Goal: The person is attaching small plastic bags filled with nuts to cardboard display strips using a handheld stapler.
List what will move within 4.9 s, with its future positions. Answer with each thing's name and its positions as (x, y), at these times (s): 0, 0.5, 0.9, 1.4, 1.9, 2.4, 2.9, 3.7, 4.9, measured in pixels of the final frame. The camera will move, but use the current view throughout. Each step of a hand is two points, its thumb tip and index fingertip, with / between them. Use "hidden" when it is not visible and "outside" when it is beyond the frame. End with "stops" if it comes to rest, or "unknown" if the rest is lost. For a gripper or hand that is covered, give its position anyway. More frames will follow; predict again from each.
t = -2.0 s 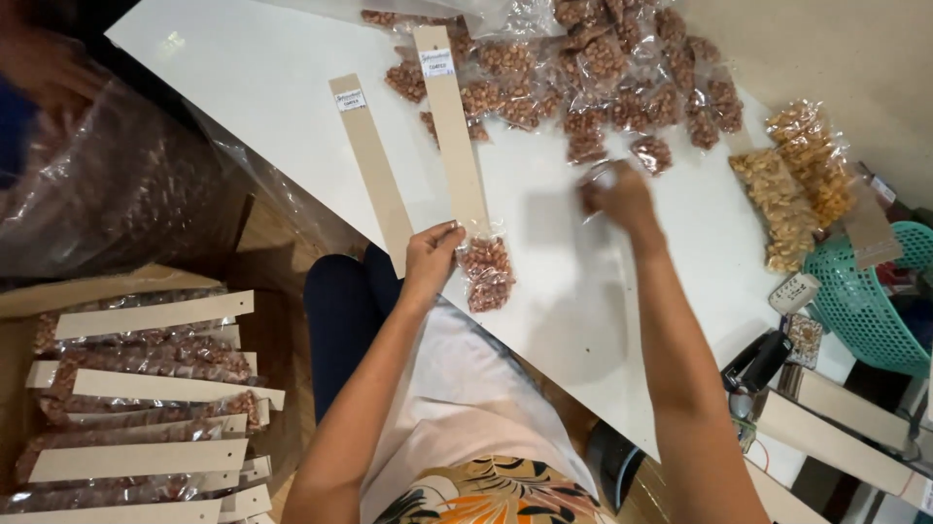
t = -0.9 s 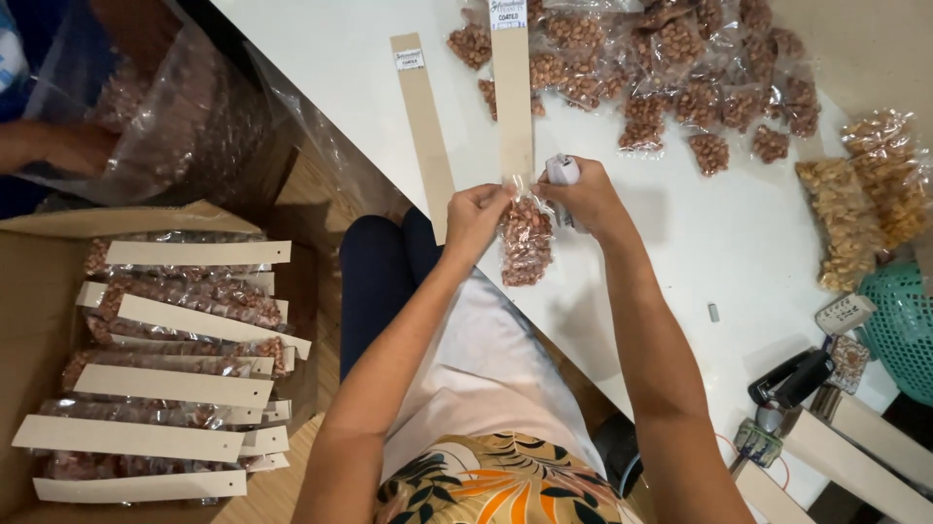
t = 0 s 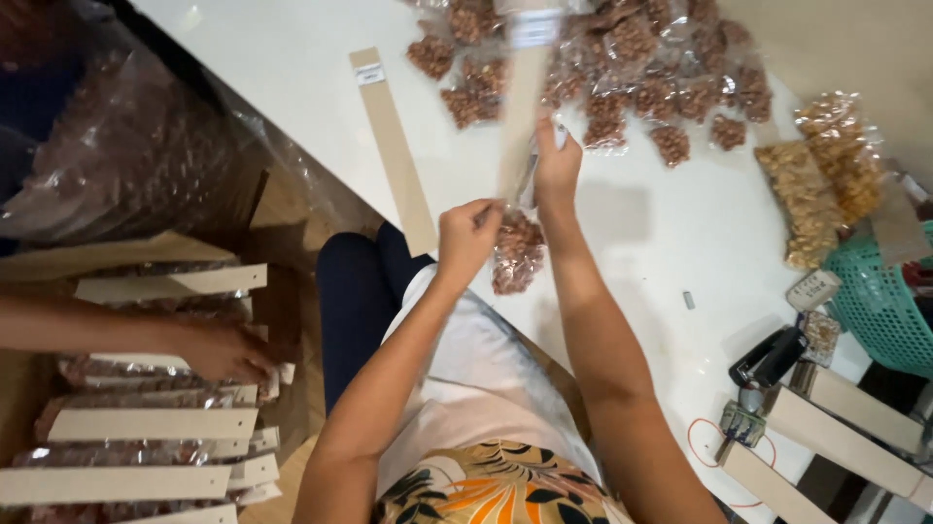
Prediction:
white handheld stapler: (536, 163) (592, 166) (541, 194) (573, 159) (564, 150) (657, 160) (599, 184) (572, 152) (623, 192)
labeled cardboard display strip: (520, 124) (467, 146) (488, 140) (525, 136) (541, 145) (487, 170) (490, 169) (544, 153) (502, 197)
small bag of nuts: (520, 236) (499, 231) hidden hidden hidden hidden hidden hidden hidden
small bag of nuts: (605, 121) (556, 181) (499, 214) (520, 225) (528, 228) (508, 225) hidden hidden hidden
small bag of nuts: (669, 143) (669, 143) (669, 143) (669, 143) (669, 143) (623, 165) (543, 206) (540, 220) (517, 227)
left hand: (498, 207)/(503, 207) (473, 201)/(476, 197) (473, 185)/(484, 194) (508, 198)/(510, 197) (513, 204)/(515, 198) (482, 198)/(486, 199) (483, 193)/(487, 187) (525, 190)/(528, 189) (493, 194)/(492, 195)
right hand: (537, 113)/(536, 124) (566, 183)/(574, 168) (512, 220)/(511, 186) (601, 109)/(574, 140) (565, 99)/(544, 121) (623, 171)/(660, 159) (566, 206)/(579, 162) (600, 97)/(570, 117) (624, 199)/(625, 180)

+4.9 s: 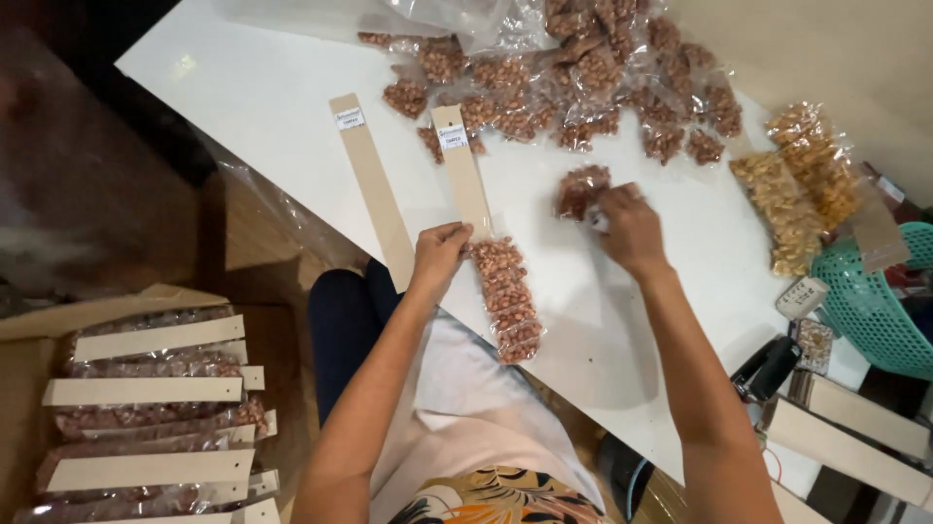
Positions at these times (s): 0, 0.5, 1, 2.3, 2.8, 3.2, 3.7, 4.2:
white handheld stapler: (598, 217) (601, 197) (534, 204) (612, 200) (545, 194) (538, 184) (603, 158) (644, 201)
labeled cardboard display strip: (480, 229) (482, 223) (490, 214) (499, 239) (500, 234) (522, 236) (504, 255) (499, 256)
small bag of nuts: (574, 199) (552, 208) (498, 245) (504, 254) hidden hidden hidden hidden
small bag of nuts: (590, 180) (585, 175) (585, 175) (575, 193) (501, 237) (523, 243) (503, 249) (498, 246)
left hand: (470, 227)/(471, 227) (469, 222)/(470, 220) (481, 217)/(488, 218) (480, 223)/(484, 221) (483, 212)/(492, 220) (504, 218)/(512, 215) (482, 225)/(488, 226) (478, 221)/(474, 214)
right hand: (599, 224)/(598, 205) (574, 209)/(585, 197) (509, 216)/(513, 207) (591, 207)/(600, 197) (515, 204)/(521, 191) (556, 119)/(548, 133) (575, 145)/(598, 142) (646, 210)/(659, 194)

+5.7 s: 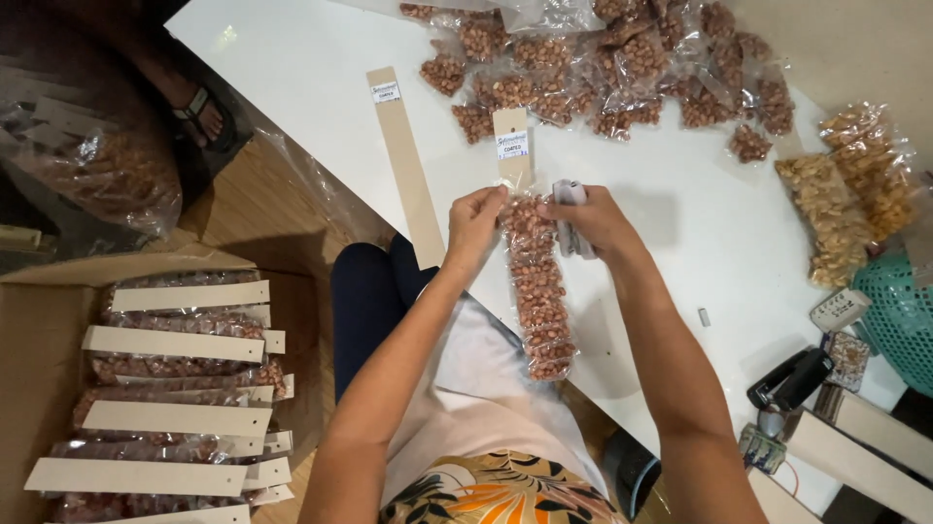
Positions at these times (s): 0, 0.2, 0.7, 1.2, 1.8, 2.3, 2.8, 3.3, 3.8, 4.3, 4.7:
white handheld stapler: (570, 208) (583, 200) (580, 158) (649, 109) (582, 191) (617, 148) (585, 152) (632, 229) (525, 330) (533, 362) (527, 308)
labeled cardboard display strip: (528, 240) (536, 240) (553, 242) (536, 257) (541, 258) (553, 262) (554, 268) (227, 312) hidden hidden hidden
small bag of nuts: (526, 218) (533, 220) (557, 223) (536, 227) hidden hidden hidden hidden hidden hidden hidden
small bag of nuts: (611, 124) (611, 124) (611, 124) (611, 124) (533, 202) (558, 212) (557, 220) (235, 312) hidden hidden hidden
left hand: (509, 187)/(515, 193) (520, 187)/(525, 192) (543, 192)/(540, 222) (514, 198)/(516, 201) (505, 187)/(516, 185) (546, 186)/(550, 185) (551, 197)/(551, 206) (197, 311)/(221, 299) (448, 358)/(446, 323) (501, 343)/(512, 326) (496, 293)/(503, 279)
right hand: (541, 211)/(550, 209) (564, 195)/(567, 199) (606, 101)/(582, 123) (615, 102)/(647, 109) (557, 202)/(561, 194) (649, 99)/(621, 119) (607, 96)/(601, 115) (647, 183)/(632, 198) (519, 307)/(507, 297) (595, 352)/(571, 360) (704, 331)/(712, 309)

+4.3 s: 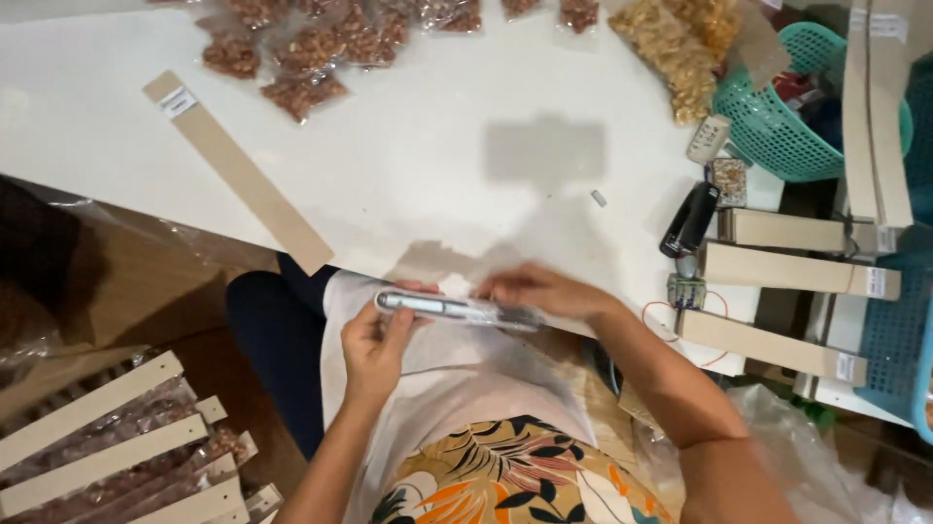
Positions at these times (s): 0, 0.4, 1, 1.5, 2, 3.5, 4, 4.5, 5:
white handheld stapler: (452, 309) (429, 259) (436, 245) (443, 225) (436, 209) (387, 159) (394, 151) (367, 122) (352, 132)
labeled cardboard display strip: (239, 172) (239, 172) (239, 172) (239, 172) (239, 172) (256, 107) (271, 103) (287, 88) (291, 78)
strip of staples: hidden hidden (662, 207) (522, 228) hidden hidden hidden hidden hidden
left hand: (409, 304)/(416, 283) (390, 257)/(394, 241) (397, 238)/(401, 224) (399, 216)/(402, 197) (403, 195)/(404, 170) (321, 202)/(320, 199) (343, 205)/(346, 203) (339, 207)/(354, 222) (341, 203)/(353, 220)
right hand: (508, 274)/(492, 290) (610, 212)/(610, 189) (633, 203)/(637, 195) (516, 232)/(523, 207) (458, 202)/(443, 221) (362, 194)/(361, 181) (369, 189)/(370, 171) (350, 64)/(344, 77) (322, 77)/(333, 83)

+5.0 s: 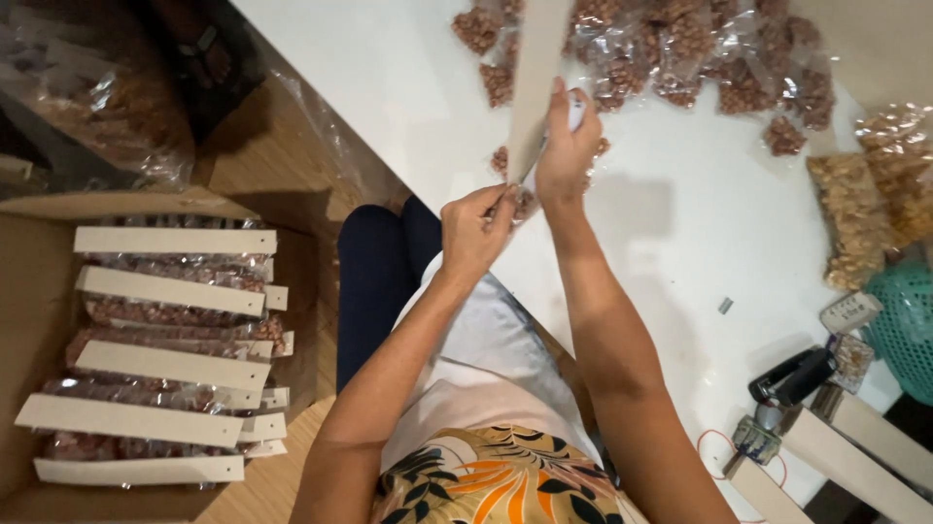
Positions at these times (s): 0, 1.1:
white handheld stapler: (551, 138) (571, 161)
labeled cardboard display strip: (536, 73) (510, 69)
small bag of nuts: (599, 148) (522, 202)
left hand: (511, 192)/(509, 210) (504, 180)/(510, 177)
right hand: (562, 84)/(556, 90) (533, 175)/(547, 163)

